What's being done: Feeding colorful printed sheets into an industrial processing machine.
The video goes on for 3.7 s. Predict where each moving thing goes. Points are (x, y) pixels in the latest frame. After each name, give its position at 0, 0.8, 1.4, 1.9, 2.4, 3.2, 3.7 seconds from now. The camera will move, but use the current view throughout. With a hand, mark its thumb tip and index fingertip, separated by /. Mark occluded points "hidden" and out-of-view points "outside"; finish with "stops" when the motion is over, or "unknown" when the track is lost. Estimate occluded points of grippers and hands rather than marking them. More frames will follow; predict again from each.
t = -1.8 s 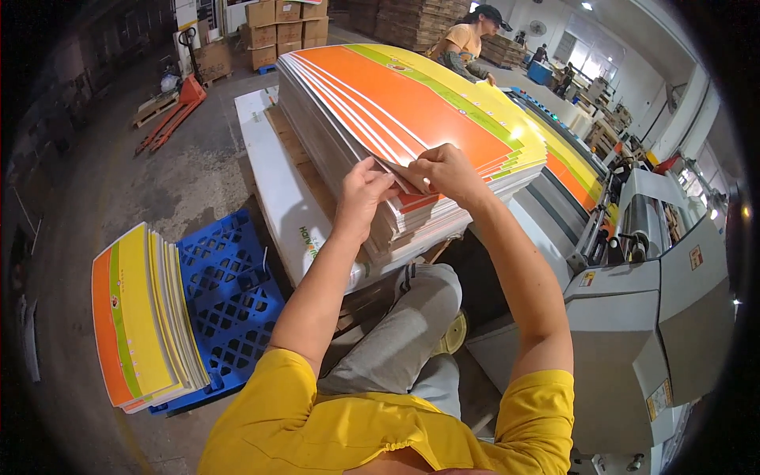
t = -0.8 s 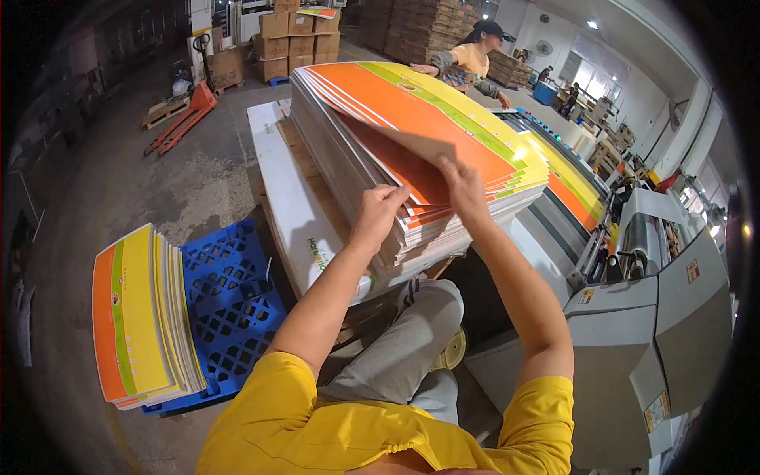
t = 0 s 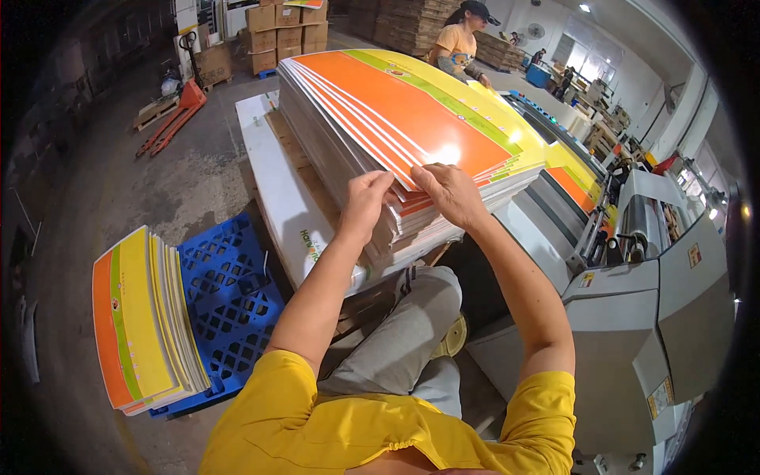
left hand: (392, 171)/(400, 182) (393, 173)/(401, 181) (396, 174)/(402, 185) (395, 176)/(402, 180) (398, 185)/(402, 177) (385, 172)/(385, 162) (396, 206)/(391, 180)
right hand: (420, 171)/(421, 178) (407, 174)/(407, 178) (460, 116)/(443, 126) (424, 178)/(418, 164) (429, 155)/(428, 150) (410, 187)/(409, 167) (425, 156)/(422, 155)

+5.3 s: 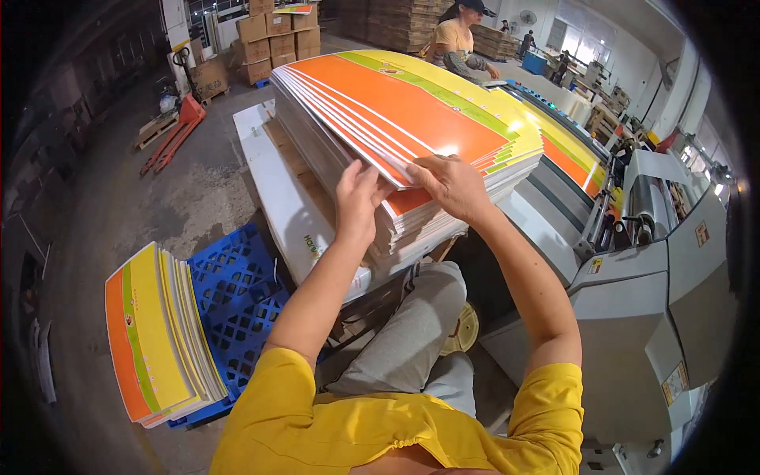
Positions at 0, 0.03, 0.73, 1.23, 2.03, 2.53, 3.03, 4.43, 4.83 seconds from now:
left hand: (371, 166)/(364, 155) (372, 166)/(367, 156) (381, 169)/(380, 155) (384, 167)/(391, 166) (387, 166)/(393, 167) (387, 165)/(392, 171) (389, 167)/(395, 171) (403, 175)/(405, 187) (400, 177)/(400, 186)
right hand: (420, 171)/(423, 166) (415, 170)/(419, 165) (395, 173)/(410, 171) (399, 157)/(419, 166) (402, 160)/(409, 168) (418, 162)/(421, 152) (422, 153)/(422, 145) (416, 155)/(413, 149) (419, 165)/(410, 157)

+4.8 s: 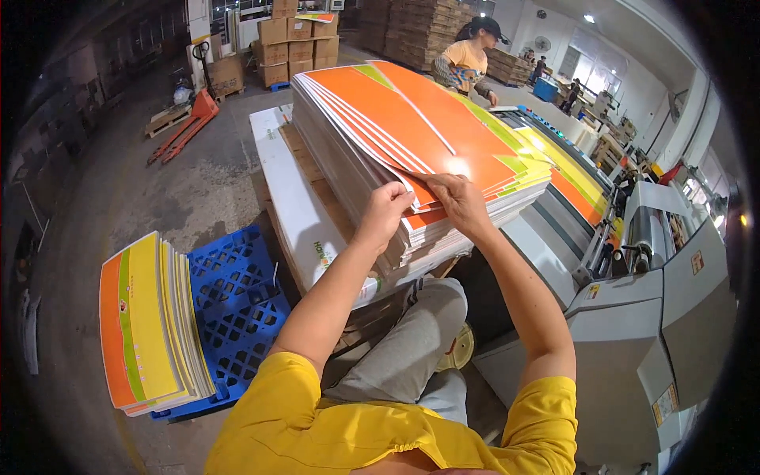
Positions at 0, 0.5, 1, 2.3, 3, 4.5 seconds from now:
left hand: (414, 193)/(413, 201) (415, 193)/(416, 187) (412, 190)/(405, 173) (402, 181)/(396, 170) (405, 179)/(409, 183) (409, 189)/(414, 200)
right hand: (433, 183)/(425, 175) (455, 142)/(443, 151) (440, 190)/(435, 177) (423, 182)/(426, 192) (421, 178)/(432, 192) (437, 185)/(440, 170)

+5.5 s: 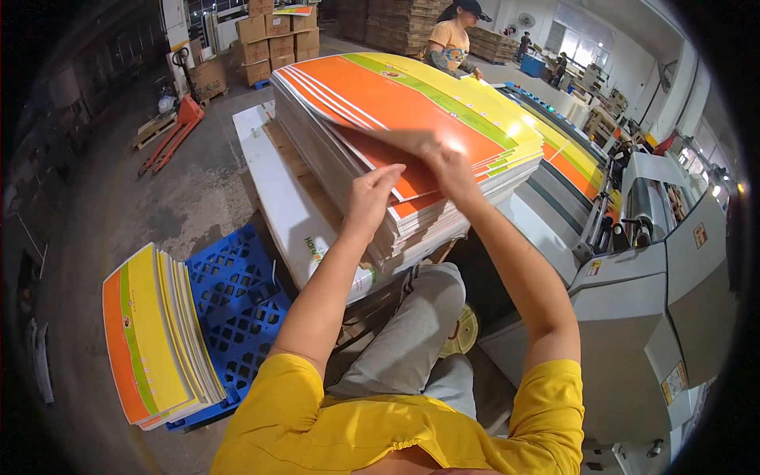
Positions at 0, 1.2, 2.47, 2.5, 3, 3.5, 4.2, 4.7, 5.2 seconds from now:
left hand: (395, 173)/(402, 173) (383, 164)/(382, 162) (381, 171)/(374, 160) (382, 171)/(372, 159) (385, 167)/(371, 159) (382, 164)/(370, 156) (396, 178)/(401, 184) (395, 169)/(404, 169) (388, 180)/(397, 176)
right hand: (423, 147)/(421, 145) (406, 176)/(409, 167) (424, 182)/(407, 167) (425, 184)/(406, 169) (403, 172)/(411, 177) (412, 163)/(419, 155) (420, 167)/(416, 162) (414, 169)/(415, 156) (419, 176)/(417, 166)

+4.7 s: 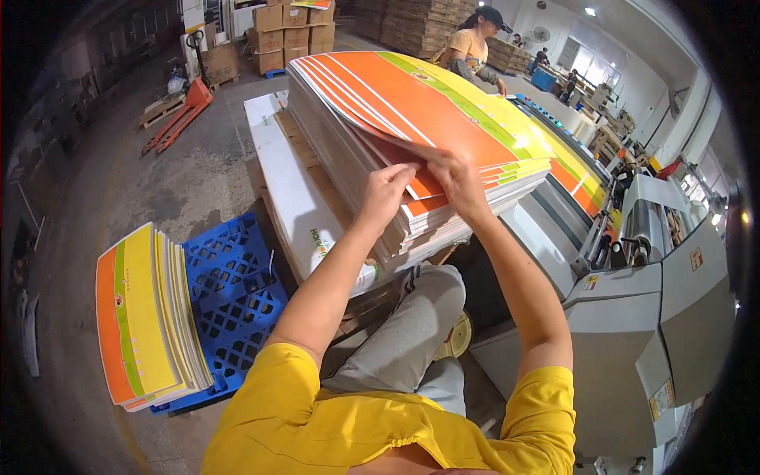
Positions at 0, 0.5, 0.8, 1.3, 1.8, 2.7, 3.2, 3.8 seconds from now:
fanned bunch of orange, green and yellow printed sheets: (422, 108) (420, 108) (422, 110) (425, 111) (423, 112) (416, 92) (419, 105) (423, 104)
left hand: (409, 166)/(418, 167) (400, 177)/(409, 175) (405, 177)/(408, 170) (398, 167)/(378, 154) (402, 162)/(383, 153) (401, 171)/(407, 182) (406, 174)/(412, 179) (406, 184)/(412, 175)
right hand: (428, 168)/(429, 156) (431, 176)/(430, 166) (438, 179)/(433, 166) (441, 184)/(426, 171) (415, 169)/(423, 178) (456, 126)/(447, 129) (436, 172)/(430, 167) (437, 171)/(433, 164)

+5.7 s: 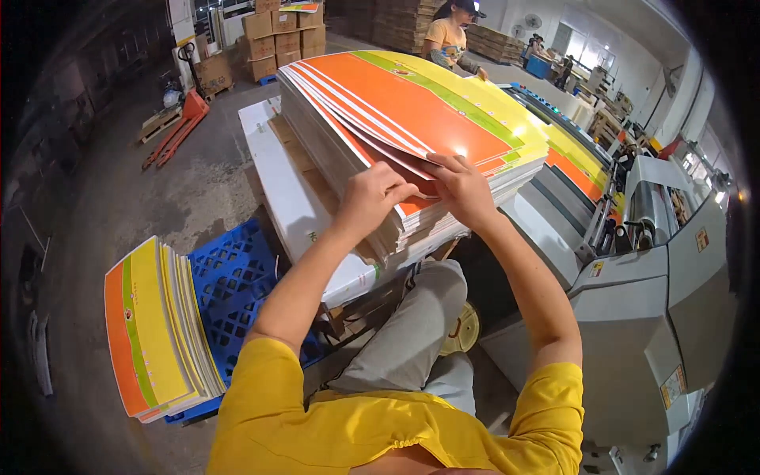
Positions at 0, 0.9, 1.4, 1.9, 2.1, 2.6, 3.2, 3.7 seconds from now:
left hand: (410, 191)/(405, 186) (388, 173)/(385, 163) (386, 174)/(377, 165) (386, 174)/(375, 163) (385, 174)/(376, 163) (389, 173)/(382, 160) (389, 172)/(380, 161) (389, 173)/(364, 158)
right hand: (436, 180)/(426, 164) (413, 159)/(424, 173) (418, 163)/(417, 155) (422, 173)/(417, 163) (430, 173)/(423, 162) (424, 177)/(417, 168) (415, 160)/(420, 173) (422, 163)/(424, 153)

